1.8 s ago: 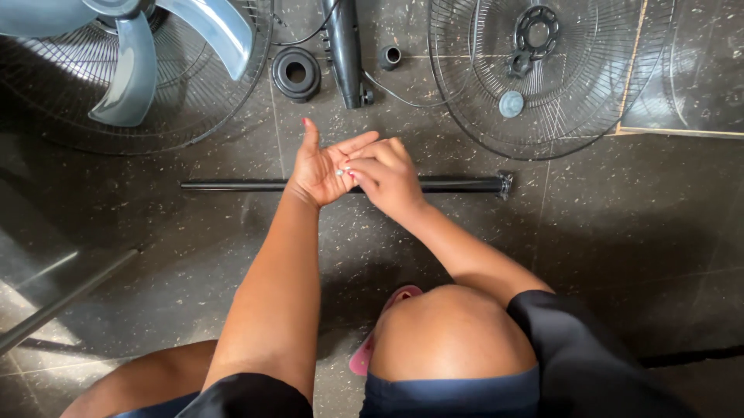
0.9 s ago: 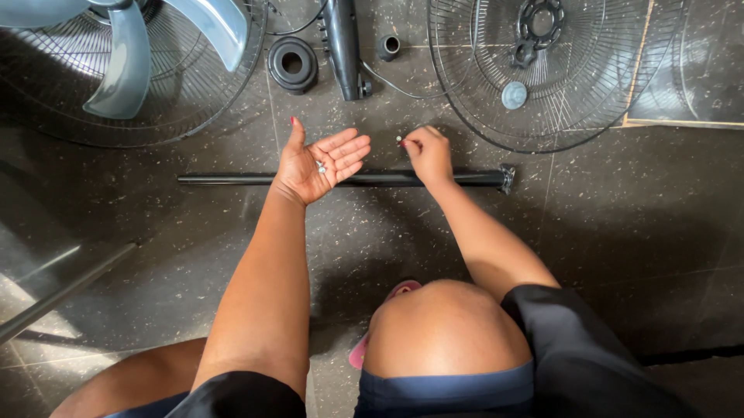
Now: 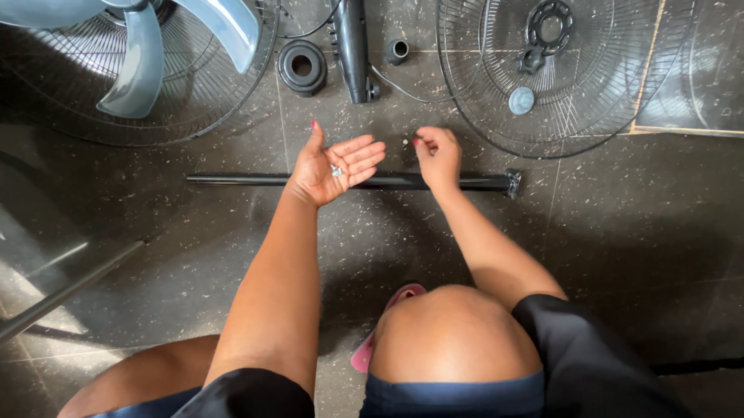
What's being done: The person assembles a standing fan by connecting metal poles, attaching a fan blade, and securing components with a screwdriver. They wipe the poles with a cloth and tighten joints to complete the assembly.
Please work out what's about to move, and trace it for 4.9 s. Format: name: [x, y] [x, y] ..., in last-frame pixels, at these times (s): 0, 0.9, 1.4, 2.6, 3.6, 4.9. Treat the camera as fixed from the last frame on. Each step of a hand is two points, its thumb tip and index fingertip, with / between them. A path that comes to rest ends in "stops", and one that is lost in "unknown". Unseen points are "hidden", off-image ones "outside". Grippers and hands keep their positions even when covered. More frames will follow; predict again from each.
black fan pole with white collar: [355, 182] [355, 182] [343, 184] outside hidden hidden
left hand: [312, 120]/[371, 138] [318, 121]/[376, 137] [316, 121]/[320, 150] [255, 106]/[263, 138] outside unknown
right hand: [417, 140]/[418, 129] [353, 183]/[347, 178] [401, 188]/[412, 168] [416, 104]/[422, 72] unknown

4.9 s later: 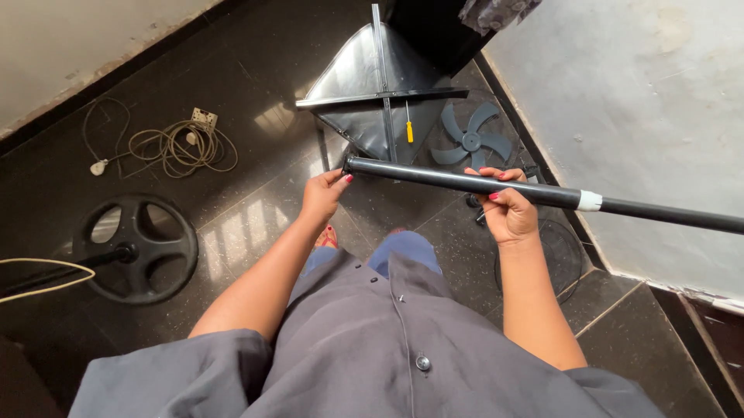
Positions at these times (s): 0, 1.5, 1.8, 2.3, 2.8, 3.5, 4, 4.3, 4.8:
black fan pole with white collar: [566, 199] [511, 78] [519, 89] [511, 119] [502, 107] [498, 112] [496, 107] stops
bunch of small silver screws: hidden hidden [311, 66] [344, 85] hidden hidden hidden hidden [387, 83]
left hand: [349, 179]/[349, 173] [345, 43]/[340, 34] [311, 31]/[323, 46] [340, 70]/[351, 73] [373, 83]/[378, 77] [386, 76]/[388, 78] [388, 70]/[390, 73] [387, 64]/[393, 66] [365, 55]/[368, 53]
right hand: [495, 198]/[506, 179] [487, 67]/[486, 72] [489, 76]/[488, 81] [485, 101]/[483, 105] [479, 99]/[480, 103] [473, 109]/[474, 111] [473, 103]/[473, 106] [472, 102]/[472, 105] [468, 99]/[469, 101]

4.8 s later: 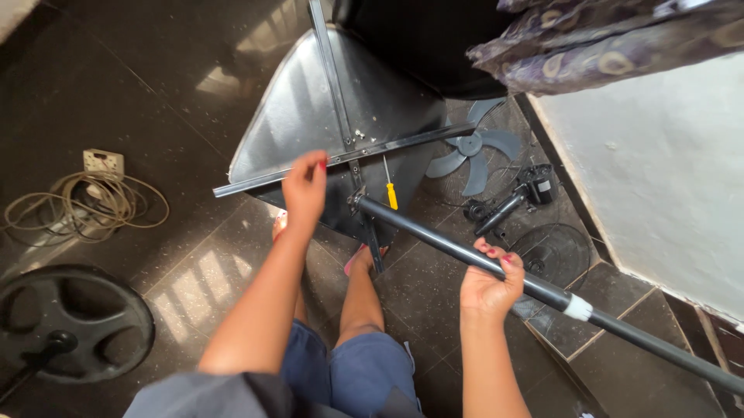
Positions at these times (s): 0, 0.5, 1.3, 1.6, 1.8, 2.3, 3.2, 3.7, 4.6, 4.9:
black fan pole with white collar: [556, 297] [533, 321] [248, 201] [258, 227] [275, 235] [462, 287] [590, 410] outside outside outside
purple and white patterned cloth: [604, 46] [604, 46] [604, 46] outside outside [607, 314] outside [522, 349] [641, 345] [586, 347]
left hand: [322, 163]/[325, 157] [363, 326]/[364, 280] [197, 332]/[174, 319] [201, 354]/[178, 343] [218, 355]/[192, 345] [324, 379]/[297, 361] outside outside outside outside/[333, 410]
right hand: [507, 259]/[508, 263] [456, 287]/[466, 282] [641, 45]/outside outside outside [622, 365]/[648, 335] outside outside outside/[610, 414] outside/[607, 406]

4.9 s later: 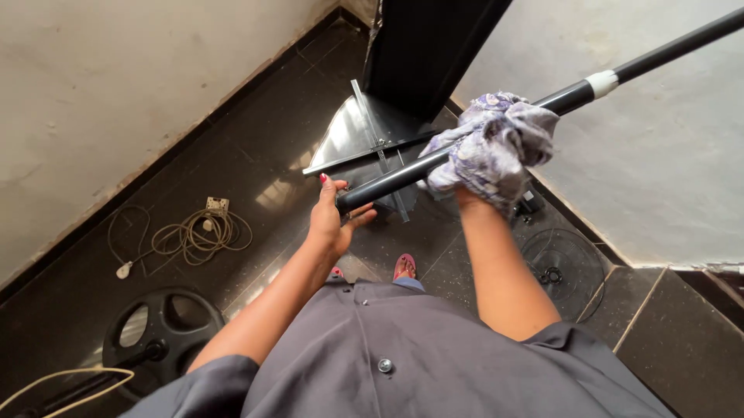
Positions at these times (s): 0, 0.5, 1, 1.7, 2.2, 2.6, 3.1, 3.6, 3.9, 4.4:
black fan pole with white collar: [574, 96] [473, 98] [359, 109] [296, 108] [324, 182] [282, 166] [219, 172] [260, 210] [252, 207] [257, 183]
purple and white patterned cloth: [493, 149] [397, 190] [385, 214] [412, 249] [465, 263] [442, 234] [466, 183] [461, 197] [482, 198] [467, 176]
left hand: [323, 179]/[345, 186] [336, 185]/[368, 174] [389, 117]/[377, 124] [257, 52]/[270, 51] [266, 121]/[276, 132] [251, 128]/[259, 145] [162, 137]/[171, 160] [211, 187]/[221, 206] [197, 187]/[204, 207] [205, 151]/[210, 175]
right hand: [440, 140]/[466, 109] [363, 196]/[384, 156] [341, 216]/[350, 159] [384, 275]/[377, 236] [430, 283]/[427, 257] [426, 260]/[416, 242] [451, 202]/[454, 184] [427, 195]/[433, 179] [471, 187]/[464, 181] [475, 162]/[464, 158]

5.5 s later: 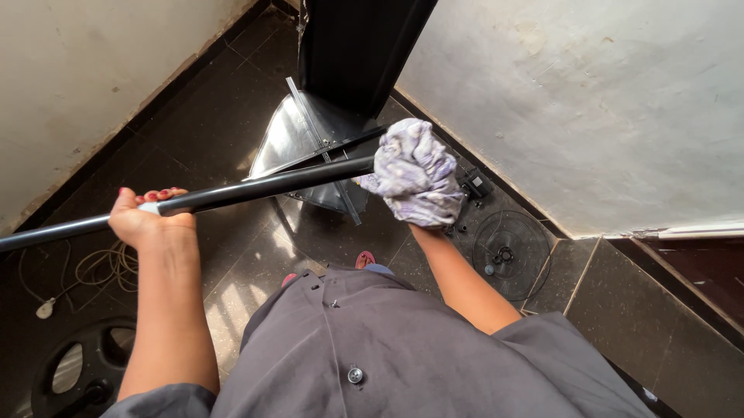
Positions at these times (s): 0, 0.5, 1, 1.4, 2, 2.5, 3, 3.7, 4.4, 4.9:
black fan pole with white collar: [186, 203] [232, 211] [212, 202] [215, 209] [254, 214] [164, 231] [177, 219] [177, 248] [161, 254] [137, 249]
purple and white patterned cloth: [415, 172] [444, 179] [435, 182] [465, 172] [325, 214] [432, 172] [398, 213] [408, 190] [402, 194] [385, 189]
left hand: [125, 192]/[140, 199] [180, 193]/[190, 205] [154, 187]/[172, 197] [164, 192]/[184, 204] [243, 190]/[244, 202] [110, 211]/[119, 233] [108, 203]/[132, 227] [102, 232]/[139, 249] [75, 242]/[118, 262] [34, 238]/[84, 257]
right hand: [379, 194]/[379, 174] [411, 164]/[417, 148] [431, 177]/[430, 165] [419, 174]/[415, 156] [315, 218]/[303, 208] [437, 170]/[431, 157] [408, 185]/[411, 171] [406, 185]/[412, 171] [387, 198]/[393, 182] [373, 198]/[377, 183]

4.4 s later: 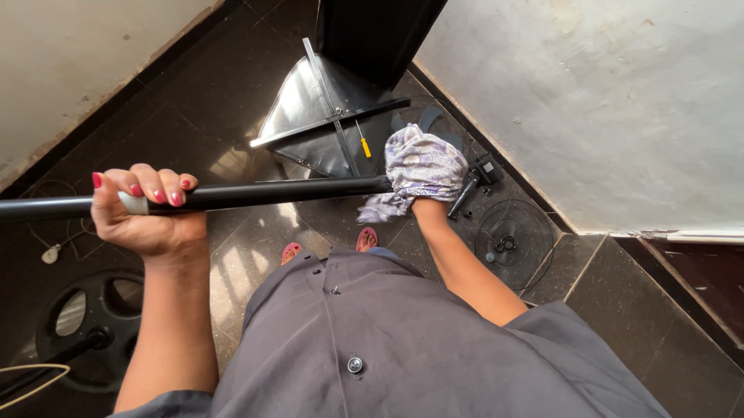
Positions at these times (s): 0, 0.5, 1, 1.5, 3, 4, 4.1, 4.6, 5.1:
black fan pole with white collar: [180, 201] [156, 193] [154, 194] [153, 200] [160, 183] [222, 227] [227, 226] [232, 204] [230, 190]
purple and white patterned cloth: [421, 170] [407, 162] [407, 175] [417, 161] [450, 152] outside outside outside outside
left hand: [94, 177]/[137, 203] [50, 168]/[102, 194] [56, 170]/[104, 193] [67, 179]/[110, 202] [83, 168]/[118, 185] [173, 235]/[193, 234] [178, 234]/[199, 235] [186, 205]/[203, 208] [183, 190]/[201, 197]
right hand: [405, 171]/[412, 156] [393, 169]/[398, 155] [396, 169]/[393, 159] [406, 157]/[416, 139] [466, 144]/[461, 139] outside outside outside [400, 126]/[397, 114]

